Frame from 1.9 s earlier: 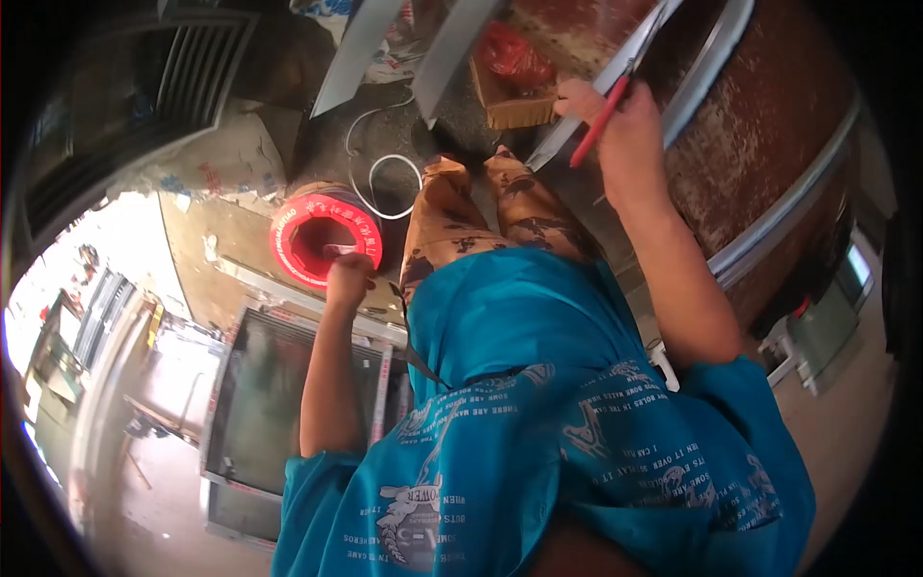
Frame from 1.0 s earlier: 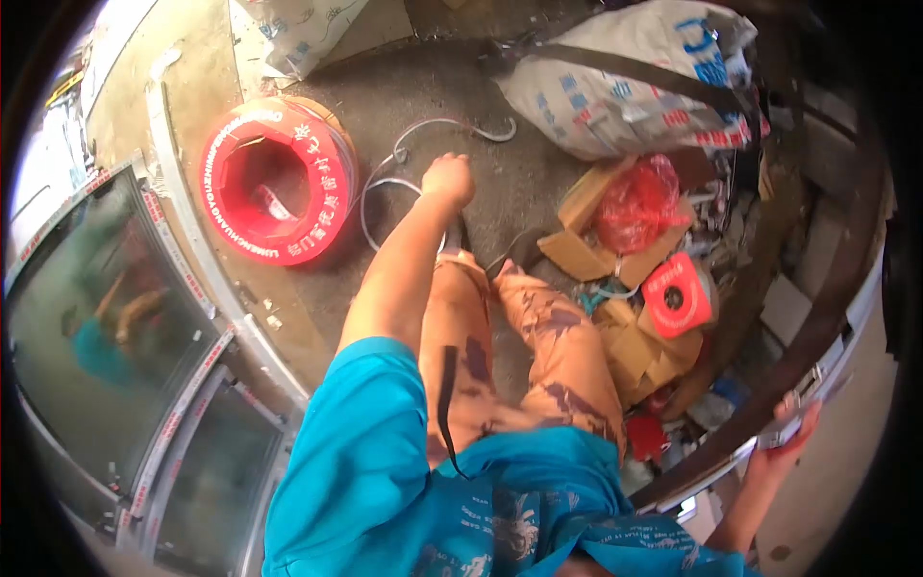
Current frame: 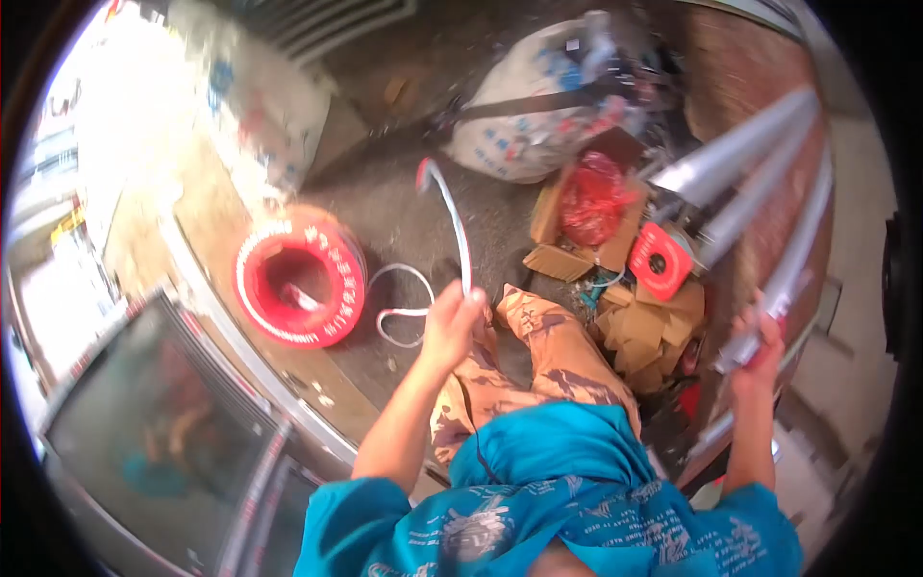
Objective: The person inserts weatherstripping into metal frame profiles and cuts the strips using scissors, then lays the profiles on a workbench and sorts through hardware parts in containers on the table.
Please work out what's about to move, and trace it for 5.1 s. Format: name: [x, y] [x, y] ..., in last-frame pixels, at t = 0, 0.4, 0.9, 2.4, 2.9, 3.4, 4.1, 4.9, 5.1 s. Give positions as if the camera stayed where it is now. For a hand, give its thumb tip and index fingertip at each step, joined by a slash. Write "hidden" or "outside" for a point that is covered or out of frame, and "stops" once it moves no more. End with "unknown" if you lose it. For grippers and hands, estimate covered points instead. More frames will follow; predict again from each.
red-handled scissors: [776, 320] [799, 450] [793, 406] [823, 400] [832, 412] [835, 414] [832, 404] [810, 368] [812, 365]
aluminum frame profile: [796, 252] [855, 370] [837, 353] [836, 381] [829, 414] [834, 416] [841, 393] [826, 349] [825, 349]
gray weatherstrip: [463, 260] [710, 384] [780, 404] [762, 395] [752, 431] [760, 418] [754, 397] [753, 382] [738, 391]
left hand: [479, 293]/[482, 305] [716, 485]/[697, 479] [808, 451]/[827, 423] [809, 453]/[802, 445] [810, 479]/[796, 486] [814, 466]/[801, 478] [800, 457]/[801, 448] [799, 434]/[799, 432] [798, 434]/[791, 426]
right hand: [760, 314]/[757, 293] [800, 456]/[800, 404] [792, 416]/[787, 402] [824, 410]/[826, 374] [846, 411]/[834, 390] [849, 414]/[838, 393] [840, 405]/[831, 396] [820, 376]/[810, 345] [821, 375]/[809, 345]

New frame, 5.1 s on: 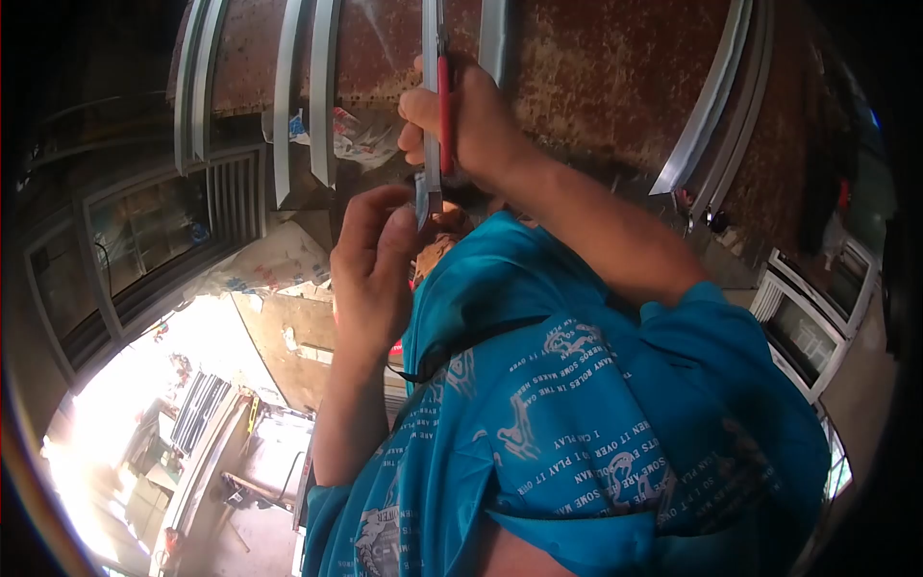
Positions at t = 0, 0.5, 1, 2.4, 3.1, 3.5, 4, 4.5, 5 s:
red-handled scissors: [443, 75] [471, 57] [536, 57] [576, 93] [576, 148] [693, 26] outside outside outside
aluminum frame profile: [431, 40] [459, 43] [521, 37] outside outside outside outside outside [593, 14]
gray weatherstrip: [421, 202] [415, 193] [411, 210] [479, 125] [504, 112] [509, 44] [647, 141] [562, 118] [540, 107]
left hand: [406, 211]/[410, 205] [438, 258]/[437, 253] [427, 243]/[423, 244] [482, 163]/[490, 169] [524, 121]/[565, 118] [526, 63]/[531, 41] [662, 161]/[630, 190] [563, 131]/[549, 182] [528, 107]/[526, 162]
right hand: [400, 104]/[412, 79] [430, 71]/[441, 64] [505, 66]/[528, 50] [541, 112]/[529, 79] [556, 174]/[583, 107] [676, 39]/outside outside/[676, 20] outside outside

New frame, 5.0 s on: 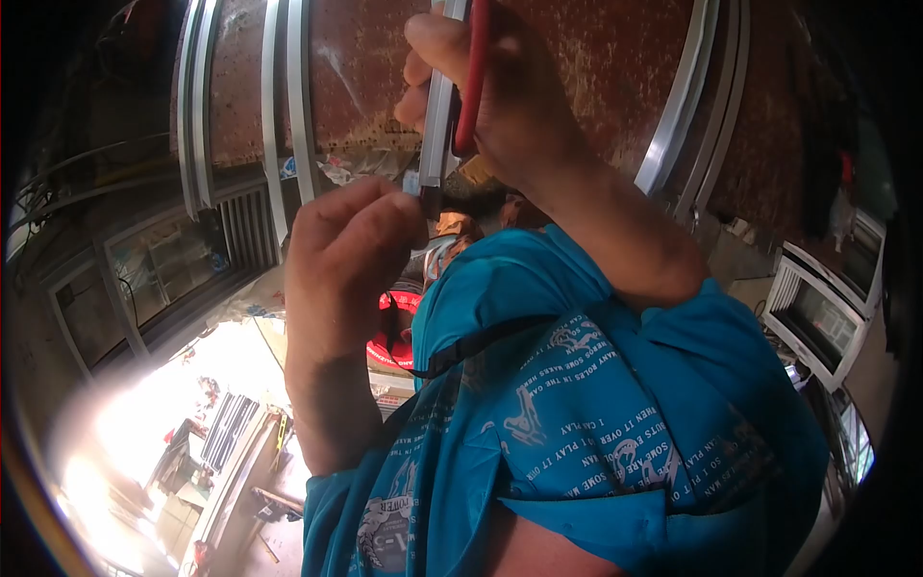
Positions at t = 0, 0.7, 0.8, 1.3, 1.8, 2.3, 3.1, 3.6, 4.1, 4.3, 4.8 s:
red-handled scissors: [479, 36] [495, 34] [497, 38] [529, 36] [536, 27] [521, 31] [537, 31] [539, 61] [539, 66] [537, 63] [543, 50]
aluminum frame profile: [443, 79] [461, 74] [457, 80] [491, 16] [504, 4] [498, 17] [512, 14] [529, 29] [528, 37] [528, 34] [539, 16]
gray weatherstrip: [412, 182] [428, 145] [423, 153] [438, 155] [427, 160] [433, 148] [451, 157] [459, 170] [451, 188] [461, 167] [454, 183]
left hand: [392, 191]/[413, 229] [408, 209]/[408, 166] [401, 210]/[397, 165] [427, 189]/[413, 160] [418, 197]/[419, 214] [432, 175]/[425, 197] [444, 181]/[455, 204] [447, 184]/[452, 207] [440, 214]/[446, 226] [460, 186]/[461, 203] [441, 208]/[440, 231]
right hand: [423, 8]/[432, 57] [442, 5]/[444, 18] [440, 16]/[445, 20] [449, 6]/[462, 4] [449, 7]/outside [465, 19]/[472, 19] [481, 30]/[479, 32] [493, 61]/[490, 53] [487, 65]/[485, 75] [485, 63]/[481, 74] [491, 52]/[494, 61]

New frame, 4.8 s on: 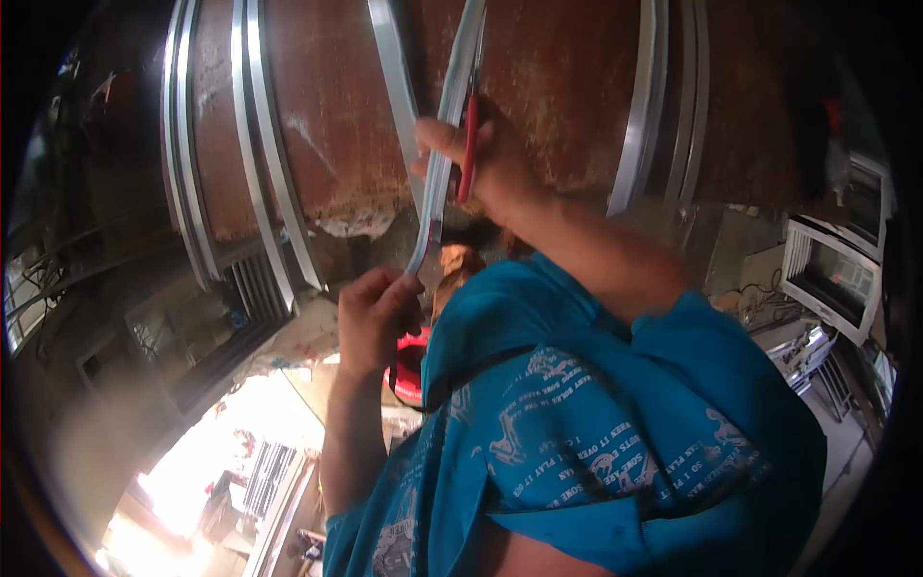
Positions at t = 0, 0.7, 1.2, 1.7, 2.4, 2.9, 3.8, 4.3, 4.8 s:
red-handled scissors: [472, 104] [471, 119] [474, 98] [474, 96] [466, 107] [476, 105] [495, 98] [491, 106] [496, 99]
aluminum frame profile: [460, 69] [472, 14] [457, 51] [454, 83] [446, 94] [454, 98] [478, 88] [473, 93] [478, 87]
gray weatherstrip: [420, 248] [414, 261] [420, 239] [424, 233] [405, 227] [413, 228] [437, 225] [435, 207] [436, 216]
left hand: [410, 275]/[415, 293] [407, 292]/[416, 307] [399, 264]/[424, 274] [420, 251]/[422, 266] [440, 261]/[407, 235] [401, 250]/[394, 238] [421, 239]/[423, 256] [420, 219]/[427, 229] [452, 241]/[441, 232]
right hand: [418, 125]/[431, 124] [420, 142]/[433, 144] [423, 119]/[428, 126] [421, 115]/[429, 114] [409, 113]/[417, 114] [423, 119]/[425, 119] [442, 117]/[448, 117] [437, 126]/[441, 124] [446, 96]/[453, 100]

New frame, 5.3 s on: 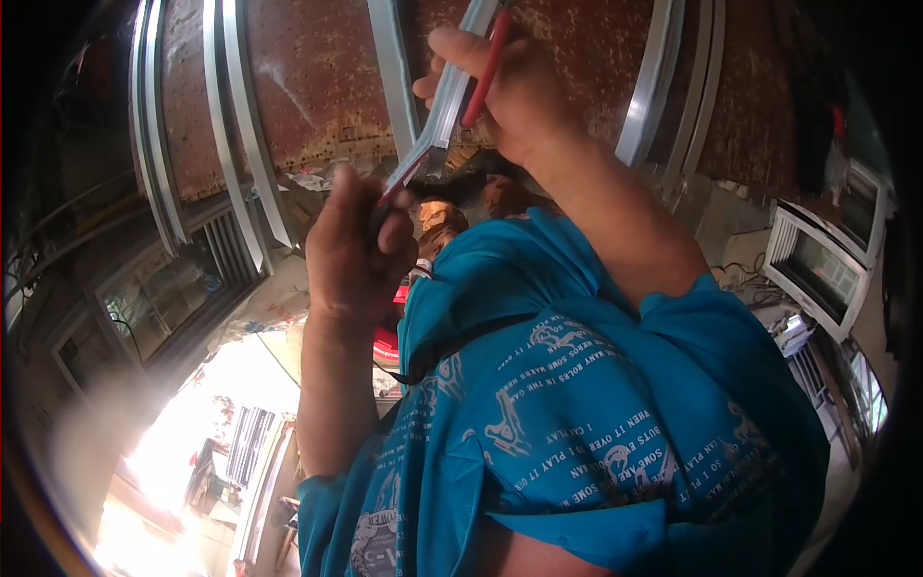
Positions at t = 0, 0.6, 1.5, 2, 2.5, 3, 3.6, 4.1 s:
gray weatherstrip: [401, 173] [430, 143] [431, 137] [425, 179] [421, 156] [423, 158] [416, 152] [422, 130]
left hand: [340, 175]/[385, 188] [432, 155]/[430, 171] [424, 152]/[432, 170] [393, 171]/[442, 190] [383, 163]/[404, 183] [410, 176]/[416, 186] [405, 165]/[411, 173] [411, 141]/[414, 152]
right hand: [438, 22]/[443, 32] [444, 29]/[444, 45] [443, 22]/[444, 46] [455, 15]/[455, 35] [450, 15]/[446, 34] [446, 11]/[444, 34] [443, 3]/[441, 28] [439, 5]/[439, 30]

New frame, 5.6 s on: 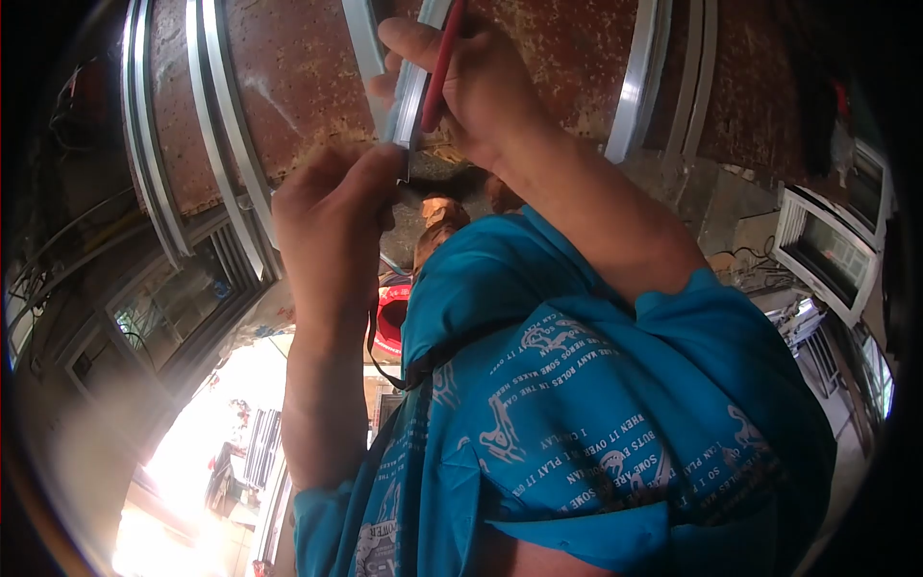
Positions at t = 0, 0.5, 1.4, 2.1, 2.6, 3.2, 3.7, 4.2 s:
red-handled scissors: [450, 32] [444, 32] [456, 21] outside [451, 7] [471, 3] [471, 7] [471, 12]
aluminum frame profile: [431, 12] [426, 15] [419, 56] [417, 17] [423, 32] outside outside outside
gray weatherstrip: [389, 136] [379, 171] [389, 156] [239, 256] [373, 127] [405, 129] [411, 126] [415, 145]
left hand: [389, 152]/[389, 163] [371, 193]/[379, 207] [403, 183]/[389, 182] [181, 448]/[252, 321] [367, 156]/[380, 147] [407, 149]/[410, 156] [403, 141]/[408, 151] [404, 167]/[412, 185]
right hand: [390, 17]/[399, 36] [386, 22]/[398, 42] outside/[401, 23] outside outside outside/[419, 5] [417, 13]/[413, 26] [421, 20]/[414, 28]

